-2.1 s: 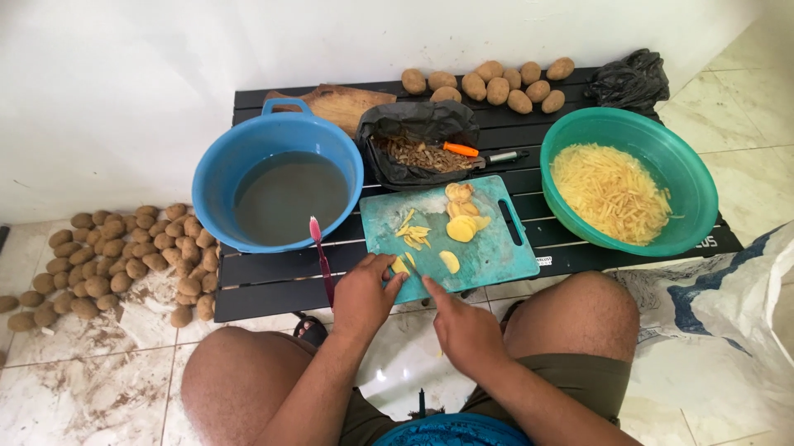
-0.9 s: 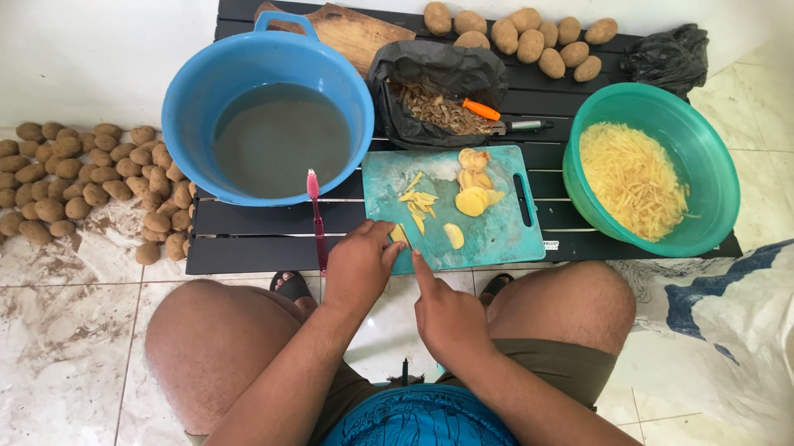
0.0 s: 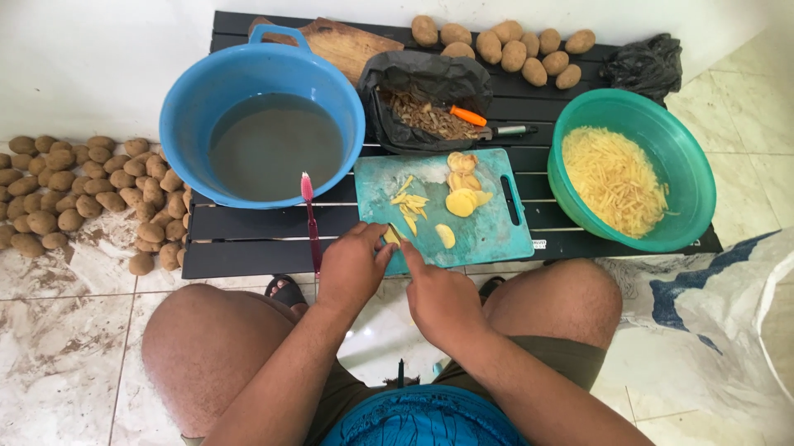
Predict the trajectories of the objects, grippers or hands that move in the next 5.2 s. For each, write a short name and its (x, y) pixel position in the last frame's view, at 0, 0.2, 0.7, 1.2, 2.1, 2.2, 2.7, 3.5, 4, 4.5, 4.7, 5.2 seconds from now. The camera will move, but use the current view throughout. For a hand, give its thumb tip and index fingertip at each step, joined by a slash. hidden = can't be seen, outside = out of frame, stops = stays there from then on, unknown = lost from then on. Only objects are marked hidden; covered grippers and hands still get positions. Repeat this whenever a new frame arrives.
right hand: (418, 280)/(407, 243) (414, 286)/(404, 248) (428, 288)/(417, 246) (418, 284)/(406, 247) (419, 290)/(407, 249) (417, 286)/(405, 248) (417, 298)/(407, 258) (414, 283)/(403, 245) (417, 279)/(406, 241) (411, 279)/(400, 240) (410, 291)/(401, 250) (421, 289)/(411, 249)

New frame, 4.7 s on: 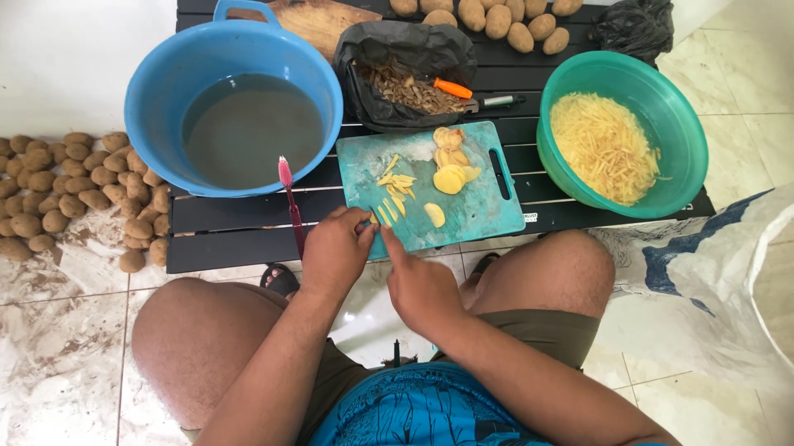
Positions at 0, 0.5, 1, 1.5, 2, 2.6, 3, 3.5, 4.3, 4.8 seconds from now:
small knife with orange handle: (381, 224) (389, 223) (383, 224) (382, 229) (386, 228) (379, 230) (385, 234) (378, 223) (413, 211) (439, 218)
left hand: (372, 233)/(368, 221) (372, 230)/(368, 218) (369, 230)/(368, 219) (370, 229)/(368, 220) (368, 230)/(368, 220) (368, 229)/(367, 220) (368, 230)/(368, 222) (368, 230)/(369, 223) (391, 207)/(387, 202) (392, 205)/(397, 193)
right hand: (398, 270)/(386, 229) (408, 267)/(396, 228) (402, 267)/(389, 228) (400, 277)/(388, 234) (406, 273)/(394, 232) (397, 278)/(385, 234) (403, 278)/(391, 236) (394, 266)/(385, 229) (435, 244)/(420, 216) (464, 247)/(446, 222)

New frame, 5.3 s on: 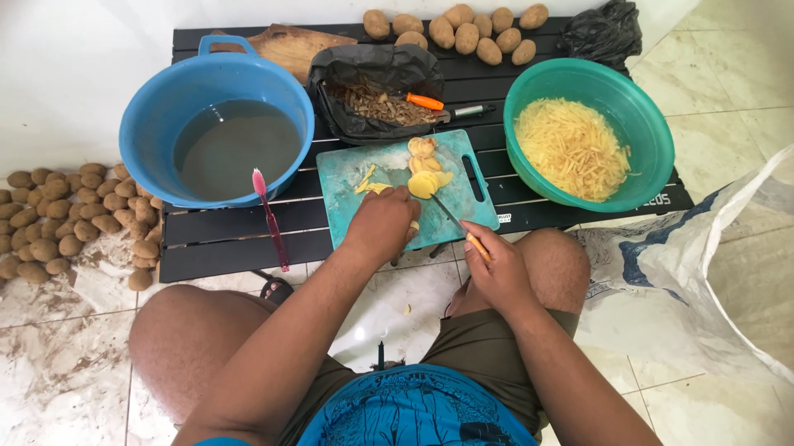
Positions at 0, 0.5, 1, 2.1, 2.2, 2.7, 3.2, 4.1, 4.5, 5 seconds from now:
small knife with orange handle: (457, 222) (437, 230) (409, 240) (358, 220) (355, 221) (361, 233) (373, 243) (354, 229) (369, 246) (355, 226)
half-moon potato slice: (414, 227) (403, 233) (348, 225) stops
left hand: (411, 231)/(413, 214) (397, 243)/(394, 224) (348, 238)/(351, 214) (348, 238)/(339, 221) stops
right hand: (468, 247)/(458, 222) (450, 251)/(440, 221) (433, 261)/(418, 240) (384, 254)/(368, 224) (380, 254)/(366, 226) (385, 267)/(369, 238) (398, 279)/(385, 249) (375, 263)/(363, 234) (394, 285)/(380, 250) (381, 263)/(365, 230)

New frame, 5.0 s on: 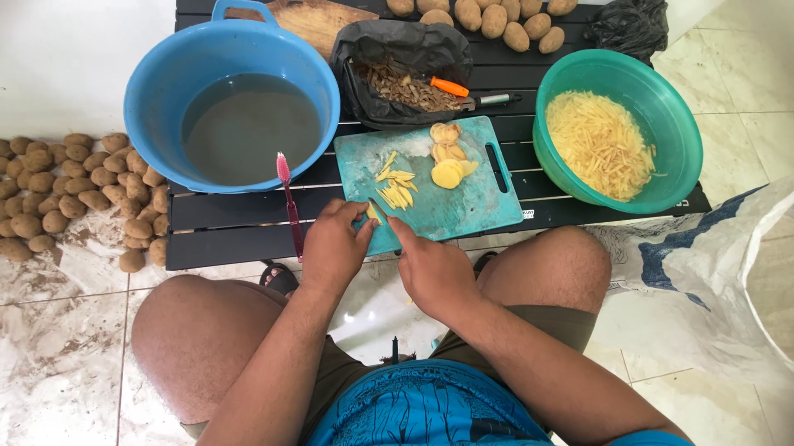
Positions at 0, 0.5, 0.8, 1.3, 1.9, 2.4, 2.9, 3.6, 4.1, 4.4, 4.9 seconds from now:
small knife with orange handle: (385, 214) (377, 208) (386, 231) (394, 221) (375, 210) (392, 243) (384, 222) (382, 229) (403, 222) (410, 211) (466, 211)
left hand: (372, 226)/(365, 209) (372, 226)/(366, 209) (372, 225)/(366, 209) (371, 224)/(368, 209) (369, 225)/(365, 211) (369, 224)/(367, 212) (368, 225)/(366, 212) (367, 224)/(367, 214) (366, 224)/(366, 214) (378, 222)/(377, 210) (432, 183)/(427, 166)
right hand: (410, 254)/(394, 219) (399, 247)/(387, 216) (408, 276)/(395, 240) (415, 262)/(403, 225) (395, 249)/(383, 218) (414, 285)/(402, 248) (408, 261)/(392, 226) (402, 276)/(390, 236) (427, 259)/(413, 226) (437, 252)/(417, 215) (477, 241)/(468, 205)

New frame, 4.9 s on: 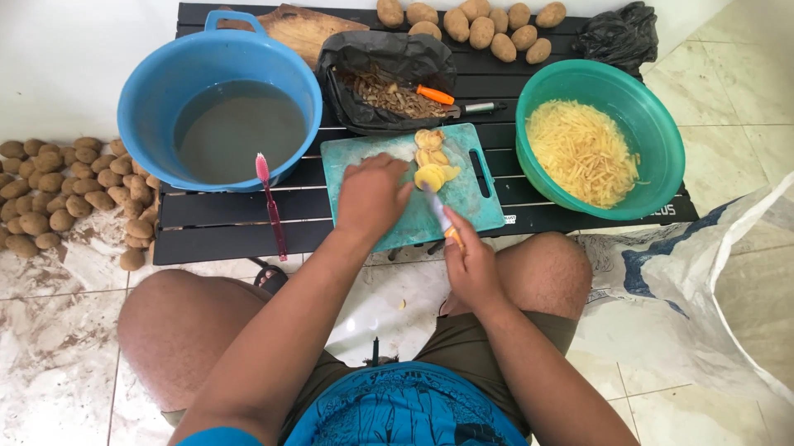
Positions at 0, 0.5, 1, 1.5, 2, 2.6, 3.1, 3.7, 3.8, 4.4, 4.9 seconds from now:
small knife with orange handle: (440, 214) (458, 208) (454, 212) (451, 204) (382, 227) (359, 206) (374, 236) (364, 213) (362, 212) (354, 204) (361, 224)
round potato slice: (428, 178) (426, 182) (422, 182) (351, 214) stops
left hand: (409, 187)/(405, 171) (417, 190)/(416, 173) (414, 189)/(413, 178) (348, 236)/(339, 214) (358, 231)/(348, 207) stops
right hand: (451, 244)/(443, 209) (467, 236)/(463, 202) (460, 239)/(454, 204) (459, 234)/(453, 198) (403, 262)/(389, 229) (372, 245)/(368, 214) (389, 283)/(381, 241) (381, 252)/(371, 218) (378, 250)/(369, 216) (370, 240)/(364, 210) (374, 268)/(368, 228)

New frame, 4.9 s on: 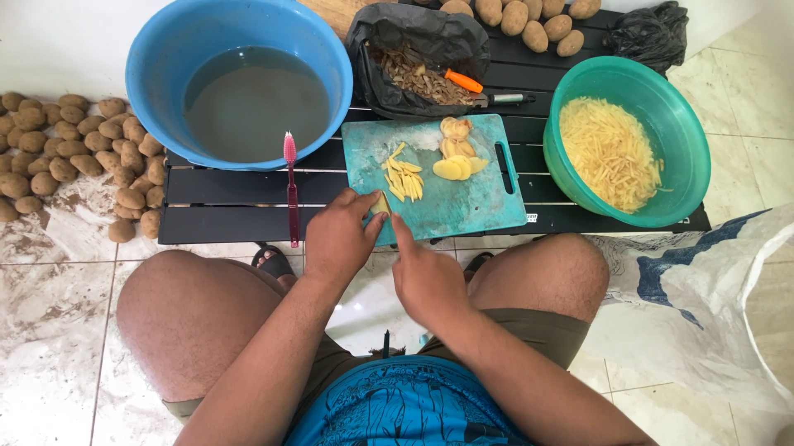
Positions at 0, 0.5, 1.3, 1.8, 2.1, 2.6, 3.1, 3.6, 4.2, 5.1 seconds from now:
small knife with orange handle: (391, 212) (407, 216) (383, 203) (399, 227) (397, 204) (383, 196) (392, 232) (393, 209) (387, 206) (403, 218)
right hand: (403, 259)/(397, 217) (420, 259)/(414, 217) (397, 247)/(391, 208) (416, 272)/(409, 230) (412, 250)/(404, 207) (398, 238)/(391, 201) (406, 283)/(398, 237) (409, 256)/(400, 213) (403, 251)/(394, 210) (417, 266)/(414, 221)

